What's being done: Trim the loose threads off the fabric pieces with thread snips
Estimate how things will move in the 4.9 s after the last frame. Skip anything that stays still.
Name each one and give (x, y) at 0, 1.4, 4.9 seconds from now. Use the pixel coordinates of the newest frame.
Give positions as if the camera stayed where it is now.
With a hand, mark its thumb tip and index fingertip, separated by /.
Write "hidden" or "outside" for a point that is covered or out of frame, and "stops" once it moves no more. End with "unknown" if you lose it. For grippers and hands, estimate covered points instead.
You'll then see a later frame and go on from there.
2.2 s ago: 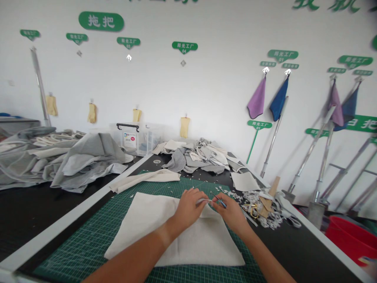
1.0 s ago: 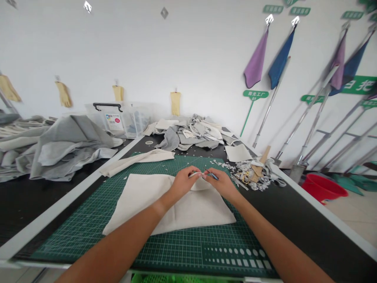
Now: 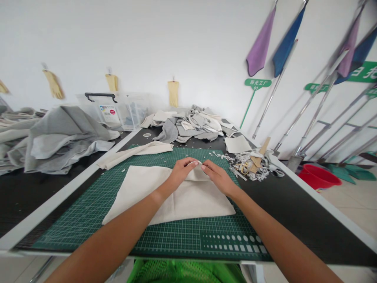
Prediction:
off-white fabric panel: (171, 197) (171, 197) (201, 183)
right hand: (205, 166)/(204, 171) (202, 168)/(205, 174) (229, 158)/(228, 164)

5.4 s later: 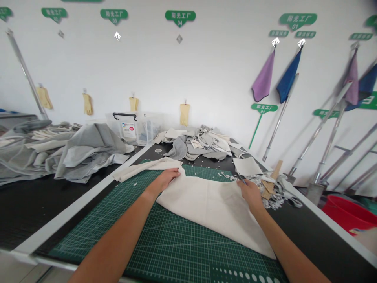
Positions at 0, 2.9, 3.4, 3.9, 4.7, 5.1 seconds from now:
off-white fabric panel: (210, 205) (198, 201) (190, 201) (187, 202) (180, 213) (182, 230)
blue-handled thread snips: (242, 180) (235, 183) (232, 186) (231, 192) (235, 186) (239, 188)
left hand: (182, 174)/(182, 173) (183, 176)/(183, 176) (173, 178)/(173, 180) (171, 181)/(169, 180) (174, 188)/(168, 190) (171, 213)/(166, 211)
right hand: (239, 181)/(239, 187) (233, 186)/(234, 192) (229, 186)/(232, 194) (227, 192)/(239, 199) (229, 190)/(234, 194) (233, 195)/(234, 195)

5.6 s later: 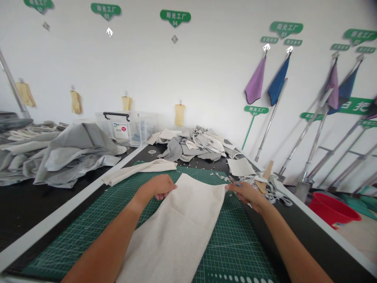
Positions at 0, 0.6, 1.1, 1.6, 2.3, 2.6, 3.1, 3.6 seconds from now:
off-white fabric panel: (177, 232) (183, 238) (179, 241) (177, 241) stops
blue-handled thread snips: (236, 183) (223, 185) (224, 184) (222, 185) (216, 186) (216, 187) (213, 187) (212, 187)
left hand: (178, 188)/(169, 195) (214, 185)/(215, 189) (209, 190)/(210, 191) (210, 189)/(211, 191) (211, 186)/(211, 188) stops
right hand: (227, 186)/(231, 191) (214, 188)/(219, 194) (216, 188)/(216, 190) (214, 189)/(215, 192) (215, 184)/(215, 192) (215, 184)/(217, 194) (214, 186)/(216, 196) (213, 186)/(217, 196)

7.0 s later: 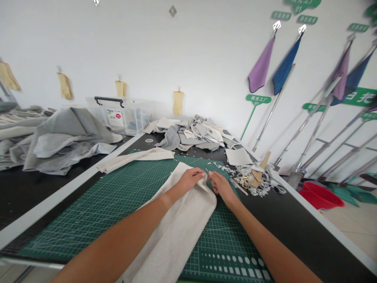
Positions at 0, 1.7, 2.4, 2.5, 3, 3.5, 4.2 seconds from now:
off-white fabric panel: (173, 223) (172, 170) (173, 216) (173, 215) (175, 215) stops
blue-handled thread snips: hidden (239, 175) (228, 183) (226, 182) (226, 179) (224, 179) (218, 178)
left hand: (206, 174)/(207, 176) (115, 66)/(119, 67) (126, 175)/(128, 169) (137, 181)/(140, 175) (218, 177)/(216, 173) (211, 183)/(213, 184) (212, 181)/(214, 183)

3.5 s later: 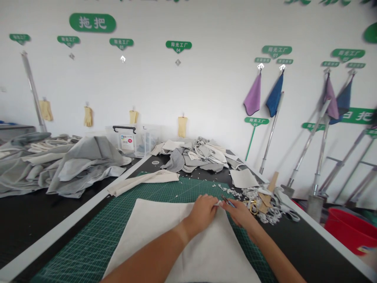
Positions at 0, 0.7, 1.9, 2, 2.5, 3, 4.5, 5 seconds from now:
left hand: (216, 207)/(218, 208) (217, 205)/(218, 207) (218, 206)/(218, 203) (218, 206)/(218, 203) (217, 204)/(219, 204) (216, 205)/(219, 205) (216, 198)/(218, 199) (216, 197)/(218, 201)

